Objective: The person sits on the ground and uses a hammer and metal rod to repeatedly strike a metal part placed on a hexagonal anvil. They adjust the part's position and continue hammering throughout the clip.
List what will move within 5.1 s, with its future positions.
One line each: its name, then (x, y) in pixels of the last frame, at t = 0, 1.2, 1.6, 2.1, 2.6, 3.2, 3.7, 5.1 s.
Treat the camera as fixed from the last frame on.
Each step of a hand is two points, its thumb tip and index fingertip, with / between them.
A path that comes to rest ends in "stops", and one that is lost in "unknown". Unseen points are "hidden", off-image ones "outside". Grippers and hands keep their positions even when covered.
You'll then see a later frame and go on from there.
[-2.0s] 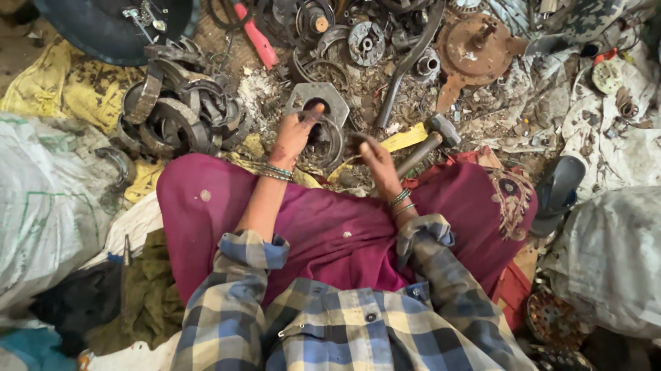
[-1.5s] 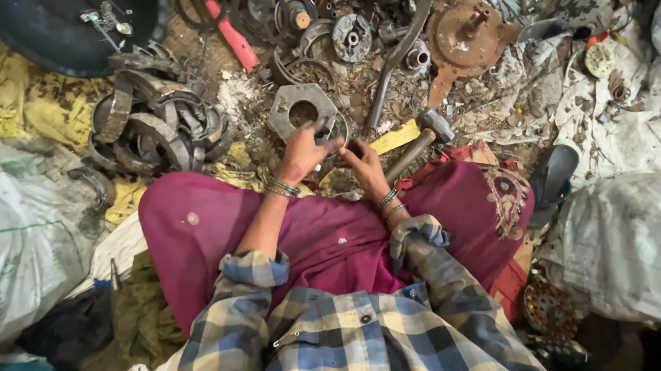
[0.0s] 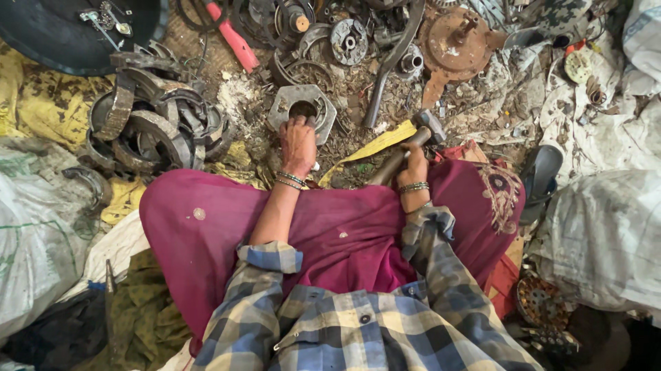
wooden-handled hammer: (417, 139) (347, 123) (369, 112) (402, 101) (357, 118) (360, 124) (428, 136) (424, 138)
long curved metal blade: (396, 56) (396, 56) (396, 56) (396, 56) (396, 56) (396, 56) (396, 56) (393, 38)
curved metal brake shoe piece: (313, 115) (310, 112) (309, 110) (308, 112) (306, 112) (303, 113) (293, 111) (296, 85)
left hand: (316, 134)/(312, 118) (310, 128)/(314, 131) (311, 132)/(311, 133) (309, 129)/(310, 134) (306, 130)/(307, 128) (299, 133)/(301, 137) (303, 108)/(299, 106) (305, 97)/(289, 77)
right hand: (407, 144)/(407, 144) (343, 151)/(363, 123) (355, 143)/(380, 116) (376, 140)/(409, 117) (353, 155)/(368, 133) (356, 155)/(367, 138) (418, 132)/(419, 134) (365, 116)/(383, 104)

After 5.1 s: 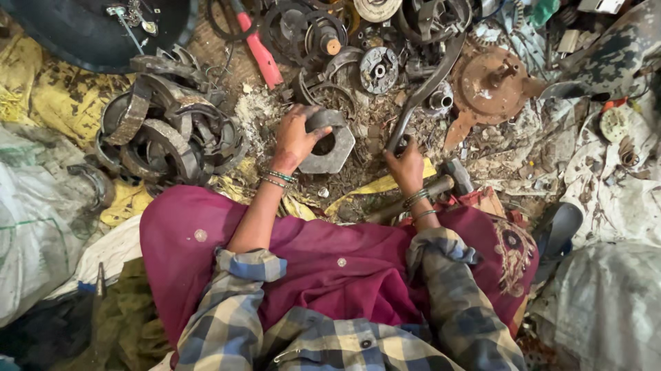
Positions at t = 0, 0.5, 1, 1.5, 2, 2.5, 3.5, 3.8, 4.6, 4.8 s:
long curved metal blade: (428, 87) (452, 73) (463, 77) (427, 110) (439, 130) (362, 118) (319, 141) (546, 204) (331, 113) (439, 124)
left hand: (330, 131)/(317, 110) (322, 135)/(313, 113) (321, 134)/(314, 110) (320, 138)/(313, 117) (322, 140)/(317, 121) (321, 138)/(316, 125) (319, 129)/(316, 125) (321, 138)/(321, 121) stops
right hand: (387, 152)/(406, 143) (403, 145)/(404, 143) (419, 135)/(416, 133) (386, 173)/(397, 159) (392, 184)/(396, 173) (373, 183)/(374, 182) (355, 190)/(361, 191) (405, 190)/(402, 181) (361, 181)/(370, 174) (394, 178)/(394, 173)

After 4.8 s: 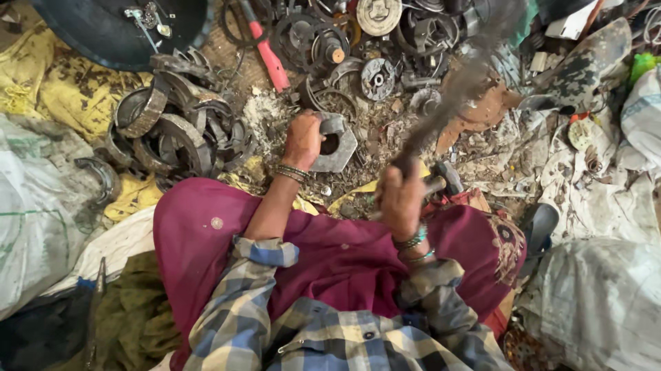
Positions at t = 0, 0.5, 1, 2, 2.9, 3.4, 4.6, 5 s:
long curved metal blade: (462, 88) (394, 84) (361, 101) (342, 129) (512, 114) (479, 82) (491, 101) (390, 85)
right hand: (393, 169)/(391, 166) (378, 171)/(378, 175) (364, 176)/(366, 178) (350, 184)/(351, 191) (388, 176)/(387, 177) (390, 176)/(389, 171) (382, 178)/(381, 176) (374, 179)/(378, 179)

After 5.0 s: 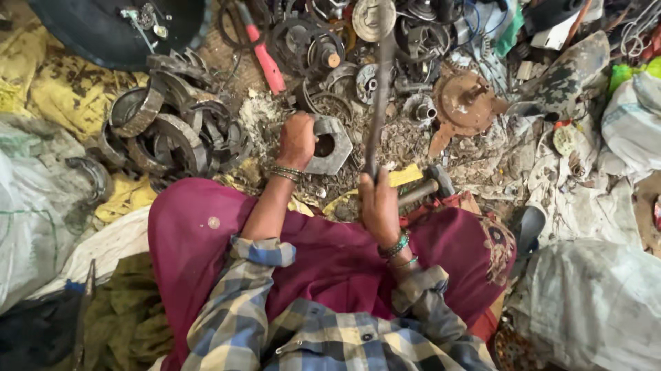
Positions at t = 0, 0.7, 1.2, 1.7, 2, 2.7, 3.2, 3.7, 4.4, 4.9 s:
long curved metal blade: (383, 88) (442, 105) (425, 89) (428, 91) (336, 127) (392, 95) (392, 91) (375, 105) (419, 128) (426, 121)
right hand: (368, 179)/(372, 179) (374, 177)/(375, 176) (374, 177)/(374, 179) (384, 178)/(380, 181) (342, 180)/(344, 185) (368, 177)/(366, 182) (368, 178)/(369, 180) (362, 184)/(362, 187) (359, 187)/(360, 185) (364, 186)/(366, 183)

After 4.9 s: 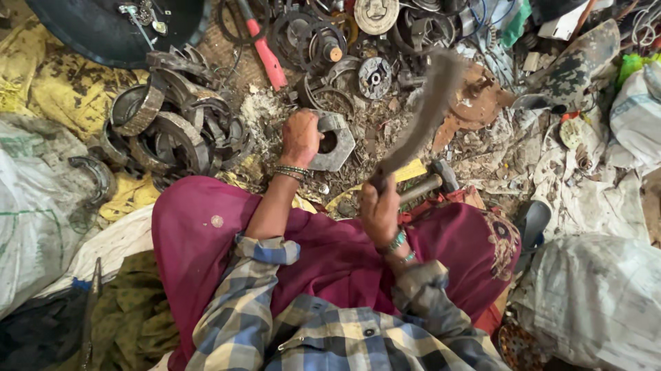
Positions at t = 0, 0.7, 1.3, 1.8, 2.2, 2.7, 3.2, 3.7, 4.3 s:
long curved metal blade: (429, 118) (344, 124) (353, 108) (349, 113) (344, 120) (359, 126) (362, 120) (348, 128) (346, 127)
curved metal brake shoe piece: (325, 123) (325, 126) (325, 123) (326, 126) (327, 127) (329, 131) (325, 125) (309, 102) (288, 107)
left hand: (318, 130)/(313, 128) (315, 130)/(313, 127) (318, 132)/(313, 131) (316, 128)/(316, 129) (319, 137)/(318, 133) (320, 140)/(316, 134) (330, 147)/(320, 114) (317, 116)/(303, 89) (294, 102)/(285, 97)
right hand: (366, 185)/(368, 182) (348, 182)/(356, 183) (352, 183)/(360, 182) (353, 185)/(359, 182) (349, 179)/(354, 181) (357, 177)/(361, 182) (351, 179)/(354, 185) (342, 185)/(351, 190) (341, 187)/(352, 191)

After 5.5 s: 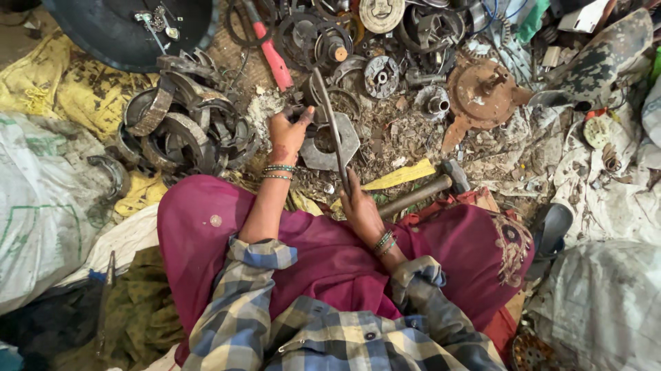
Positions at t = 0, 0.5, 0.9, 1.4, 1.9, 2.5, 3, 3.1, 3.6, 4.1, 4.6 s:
long curved metal blade: (333, 124) (339, 124) (357, 103) (395, 89) (393, 86) (375, 87) (454, 89) (326, 110) (368, 87) (418, 99) (485, 108)
right hand: (342, 190)/(354, 163) (345, 188)/(357, 165) (348, 179)/(359, 162) (353, 173)/(364, 158) (352, 174)/(366, 158) (346, 165)/(357, 162) (361, 164)/(371, 157) (338, 168)/(350, 162) (345, 169)/(354, 163) (356, 170)/(365, 163) (363, 169)/(371, 163)

